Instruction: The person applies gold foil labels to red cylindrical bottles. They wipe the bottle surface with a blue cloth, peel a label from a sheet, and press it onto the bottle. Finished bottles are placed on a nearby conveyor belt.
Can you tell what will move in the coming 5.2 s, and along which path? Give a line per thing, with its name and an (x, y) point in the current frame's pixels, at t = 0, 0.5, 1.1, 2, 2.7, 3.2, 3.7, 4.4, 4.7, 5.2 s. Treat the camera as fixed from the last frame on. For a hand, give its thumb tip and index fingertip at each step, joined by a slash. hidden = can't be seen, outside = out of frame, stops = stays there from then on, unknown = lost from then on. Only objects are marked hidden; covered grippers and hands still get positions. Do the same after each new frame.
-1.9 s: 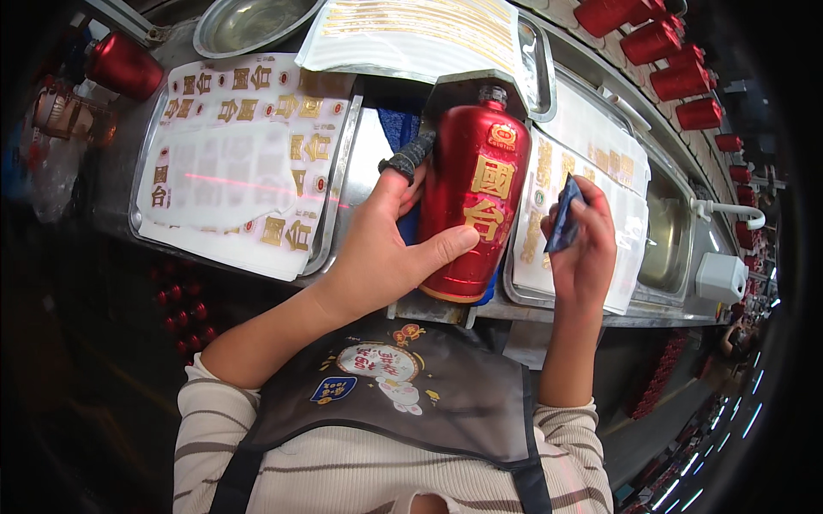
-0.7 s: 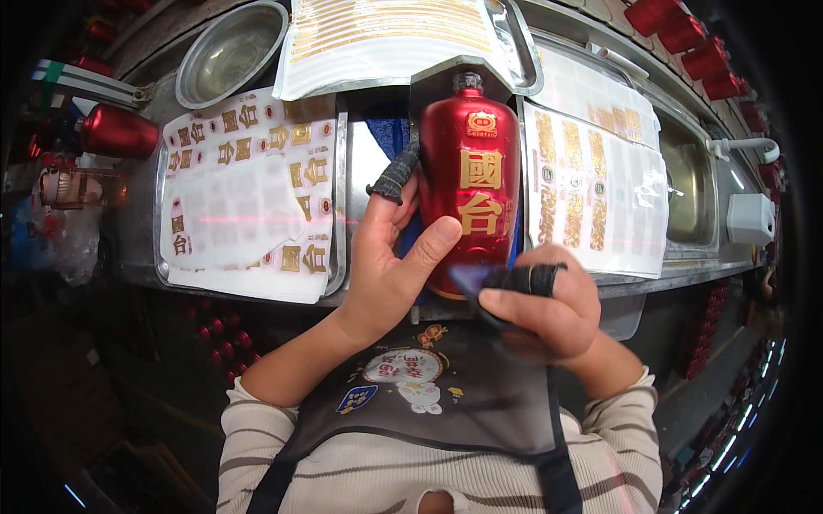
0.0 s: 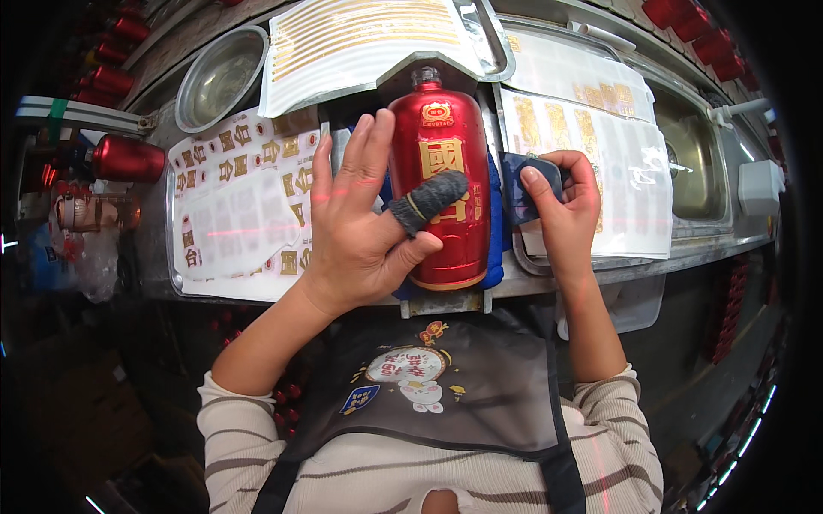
blue cloth-covered scraper: (527, 186) (494, 253) (488, 255) (534, 223) (470, 250) (496, 225) (622, 232) (685, 220) (679, 260) (568, 328)
gold foil label strip: (588, 148) (588, 148) (588, 148) (588, 148) (588, 148) (588, 148) (588, 148) (657, 180) (613, 250) (441, 318)
left hand: (445, 237)/(447, 190) (439, 213)/(429, 185) (426, 178)/(400, 161) (444, 244)/(440, 220) (389, 229)/(387, 182) (435, 204)/(409, 152) (373, 204)/(361, 158) (346, 208)/(341, 161) (461, 215)/(473, 164) (412, 286)/(406, 254)
right hand: (523, 176)/(538, 165) (469, 208)/(496, 190) (456, 213)/(492, 187) (538, 180)/(533, 167) (481, 267)/(459, 260) (509, 200)/(524, 183) (608, 196)/(636, 181) (674, 179)/(684, 184) (653, 196)/(667, 194) (541, 269)/(553, 264)

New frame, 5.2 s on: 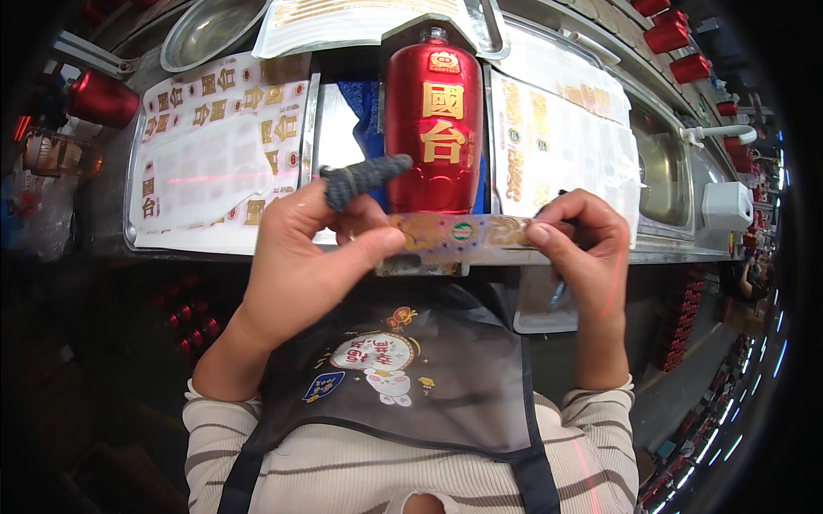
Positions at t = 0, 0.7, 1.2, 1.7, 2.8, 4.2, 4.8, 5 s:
blue cloth-covered scraper: (561, 289) (515, 253) (512, 252) (484, 265) (499, 255) (502, 247) (506, 243) (497, 268)
gold foil label strip: (460, 233) (443, 190) stops
left hand: (399, 231)/(395, 197) (374, 174)/(363, 167) (379, 170)/(371, 163) (423, 213)/(382, 120) (432, 191)/(406, 132) (403, 171)/(392, 123) (400, 181)/(384, 127) (411, 212)/(385, 135)
right hand: (533, 227)/(544, 224) (496, 185)/(503, 189) (490, 186)/(496, 186) (446, 216)/(486, 146) (473, 187)/(478, 144) (487, 183)/(489, 179) (508, 173)/(506, 161) (483, 195)/(495, 166)

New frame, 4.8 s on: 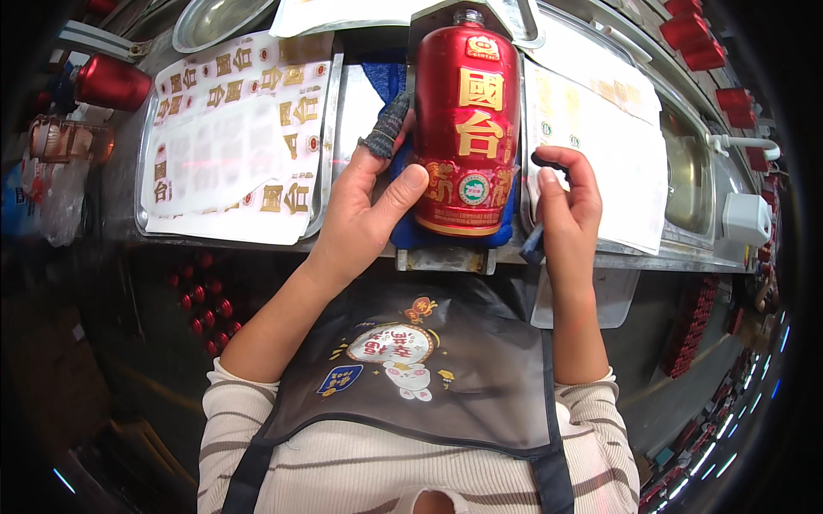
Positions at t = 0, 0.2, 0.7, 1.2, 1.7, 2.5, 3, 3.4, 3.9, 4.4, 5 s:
blue cloth-covered scraper: (532, 242) (523, 268) (524, 264) (517, 271) (581, 217) (543, 223) (547, 204) (489, 252) (535, 199) (503, 279) (530, 234)
gold foil label strip: (473, 189) (472, 188) (475, 188) (474, 186) (474, 188) (476, 189) (470, 186) (470, 186) (475, 187) (458, 181) (446, 179)
left hand: (428, 173)/(411, 113) (438, 206)/(412, 122) (424, 190)/(411, 118) (440, 200)/(420, 130) (439, 200)/(419, 128) (439, 202)/(419, 129) (473, 235)/(461, 201) (431, 250)/(399, 247) (450, 234)/(429, 134) (463, 240)/(432, 126) (454, 241)/(418, 122)
right hand: (539, 169)/(538, 156) (514, 192)/(526, 161) (521, 198)/(534, 163) (502, 201)/(525, 161) (595, 177)/(582, 160) (531, 213)/(560, 187) (545, 195)/(576, 175) (480, 271)/(463, 263) (532, 195)/(545, 176) (503, 273)/(510, 182) (526, 214)/(532, 188)

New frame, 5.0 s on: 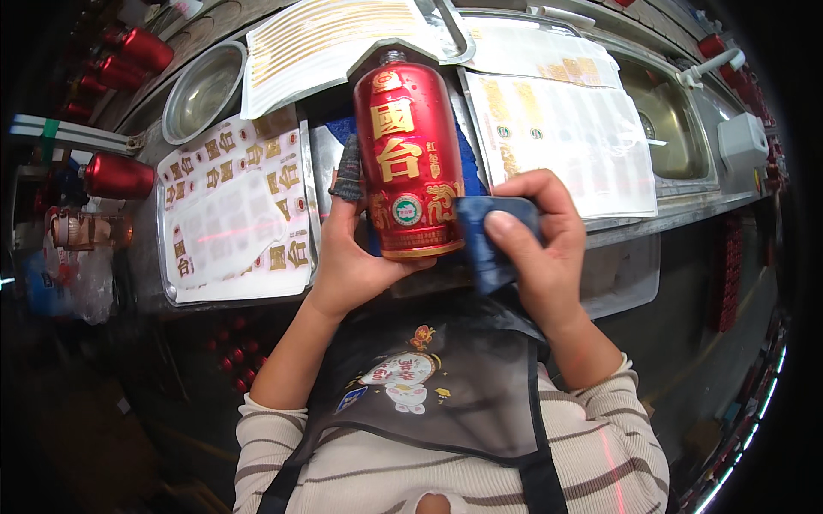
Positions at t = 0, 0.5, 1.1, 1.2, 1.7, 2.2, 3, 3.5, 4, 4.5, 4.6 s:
blue cloth-covered scraper: (495, 238) (508, 205) (507, 214) (505, 215) (500, 215) (465, 247) (507, 229) (465, 222) (507, 161) (510, 169) (467, 266)
gold foil label strip: (406, 209) (393, 204) (441, 205) (440, 205) (439, 206) (447, 205) (444, 205) (439, 206) (423, 210) (426, 216) (426, 218)
left hand: (437, 262)/(382, 164) (434, 264)/(380, 166) (437, 203)/(396, 158) (435, 203)/(395, 158) (433, 202)/(393, 158) (399, 199)/(381, 143) (429, 226)/(405, 175) (445, 260)/(406, 172) (446, 256)/(372, 160) (422, 253)/(384, 180) (428, 246)/(384, 172)
right hand: (486, 220)/(487, 195) (505, 185)/(509, 172) (498, 212)/(516, 188) (496, 213)/(513, 189) (488, 217)/(504, 192) (456, 240)/(449, 214) (492, 262)/(484, 239) (473, 230)/(458, 217) (473, 204)/(481, 175) (482, 204)/(488, 183) (472, 241)/(476, 217)

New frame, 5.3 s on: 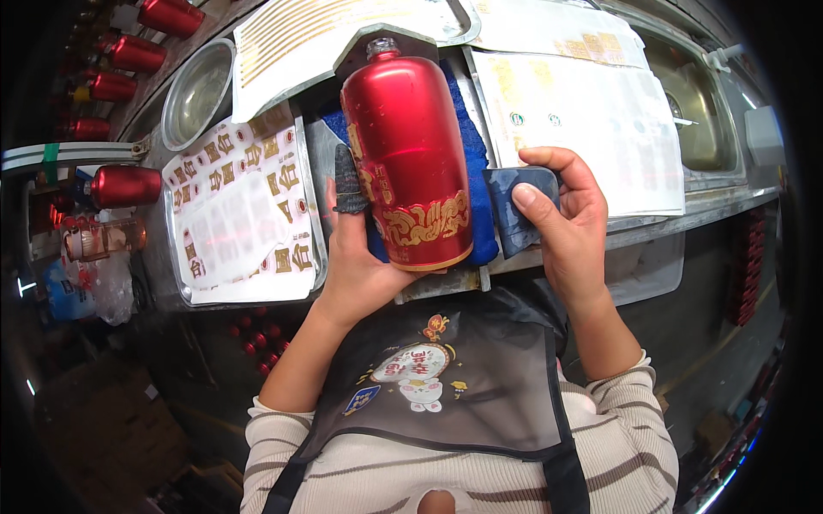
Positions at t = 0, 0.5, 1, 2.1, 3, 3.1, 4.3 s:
blue cloth-covered scraper: (519, 206) (508, 263) (509, 259) (508, 266) (502, 257) (505, 258) (502, 218)
left hand: (439, 254)/(393, 175) (416, 249)/(360, 156) (413, 242)/(364, 162) (411, 215)/(373, 150) (458, 221)/(398, 170) (458, 223)/(400, 170) (436, 256)/(371, 165)
right hand: (512, 198)/(515, 159) (471, 209)/(480, 210) (470, 204)/(479, 204) (465, 223)/(479, 216) (468, 195)/(482, 195) (471, 195)/(483, 197) (494, 204)/(506, 188)

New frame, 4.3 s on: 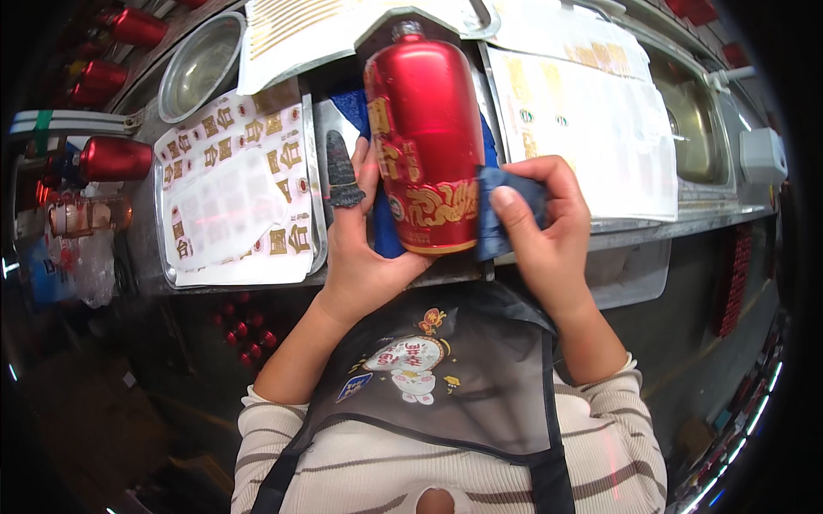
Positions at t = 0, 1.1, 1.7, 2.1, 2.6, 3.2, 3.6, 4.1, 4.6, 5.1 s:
red bottle with gold characters: (423, 141) (434, 138) (424, 147) (419, 160) (451, 133) (223, 318) (277, 281) hidden hidden hidden
blue cloth-covered scraper: (509, 209) (467, 260) (476, 213) (545, 205) (518, 203) (273, 201) (486, 34) (417, 83) (461, 173) (438, 205)
gold foil label strip: (431, 206) (445, 206) (428, 211) (432, 211) (464, 175) hidden hidden hidden hidden hidden
plain red bottle: (116, 159) (116, 159) (116, 159) (116, 159) (116, 159) (116, 159) (116, 159) (116, 159) (125, 148) (150, 169)
left hand: (438, 246)/(381, 149) (427, 234)/(423, 187) (442, 239)/(414, 154) (398, 239)/(343, 151) (426, 8)/(417, 24) (222, 316)/(220, 323) (275, 271)/(275, 268) (266, 276)/(262, 278) (138, 123)/(103, 155) (105, 184)/(128, 146)
right hand: (503, 195)/(515, 180) (486, 261)/(462, 246) (468, 237)/(448, 226) (544, 196)/(540, 178) (466, 217)/(501, 116) (303, 228)/(218, 160) (476, 60)/outside (413, 107)/(382, 31) (427, 185)/(427, 111) (399, 238)/(403, 131)

